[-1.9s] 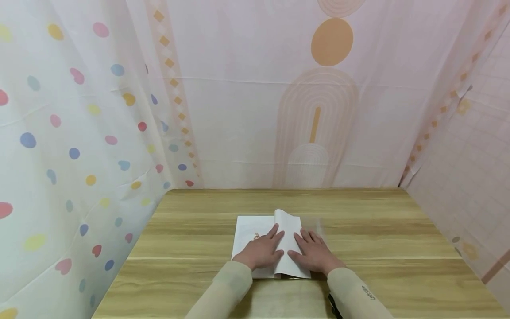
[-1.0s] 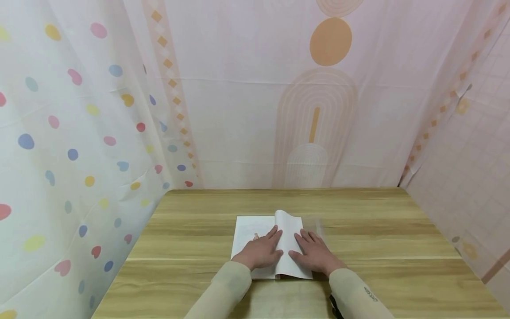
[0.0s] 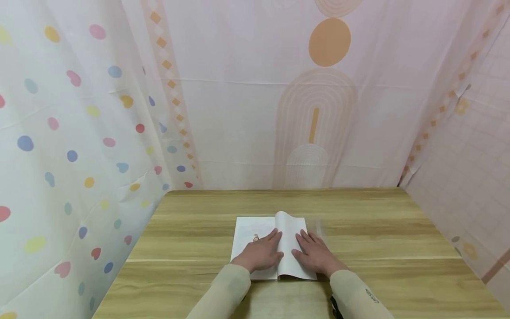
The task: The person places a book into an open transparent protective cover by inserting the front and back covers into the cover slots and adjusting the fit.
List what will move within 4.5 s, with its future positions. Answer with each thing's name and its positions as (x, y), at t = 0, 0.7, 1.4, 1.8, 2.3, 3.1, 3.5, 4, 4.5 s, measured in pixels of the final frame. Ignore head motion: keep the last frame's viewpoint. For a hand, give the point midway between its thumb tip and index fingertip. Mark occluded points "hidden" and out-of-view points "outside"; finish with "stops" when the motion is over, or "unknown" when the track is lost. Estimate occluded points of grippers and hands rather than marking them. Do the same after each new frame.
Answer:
left hand: (270, 241) (270, 243) (272, 244) (271, 244) (272, 244) (271, 248) stops

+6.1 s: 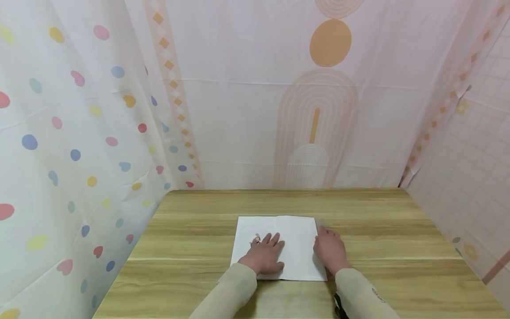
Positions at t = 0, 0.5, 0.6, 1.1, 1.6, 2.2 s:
transparent plastic book cover: (312, 247) (313, 247) (313, 246) (312, 243) (308, 240) (298, 240)
left hand: (272, 251) (271, 249) (271, 249) (270, 246) (270, 242) (267, 234)
right hand: (307, 232) (312, 226) (312, 227) (309, 223) (297, 220) (286, 218)

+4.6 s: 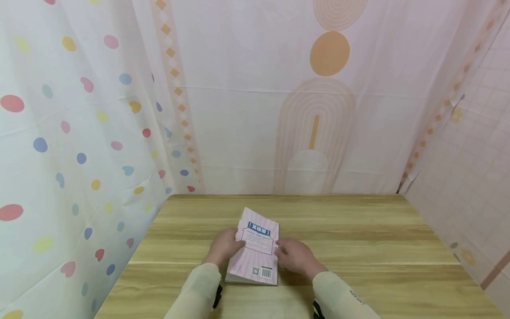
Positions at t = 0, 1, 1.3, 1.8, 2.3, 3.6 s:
pink illustrated paperback book: (256, 249) (257, 252) (256, 251) (253, 251) (249, 245) (288, 245)
transparent plastic book cover: (256, 249) (257, 252) (256, 251) (253, 251) (249, 245) (288, 245)
left hand: (231, 236) (243, 249) (253, 249) (259, 251) (256, 247) (251, 236)
right hand: (263, 246) (272, 244) (277, 242) (281, 241) (277, 240) (299, 227)

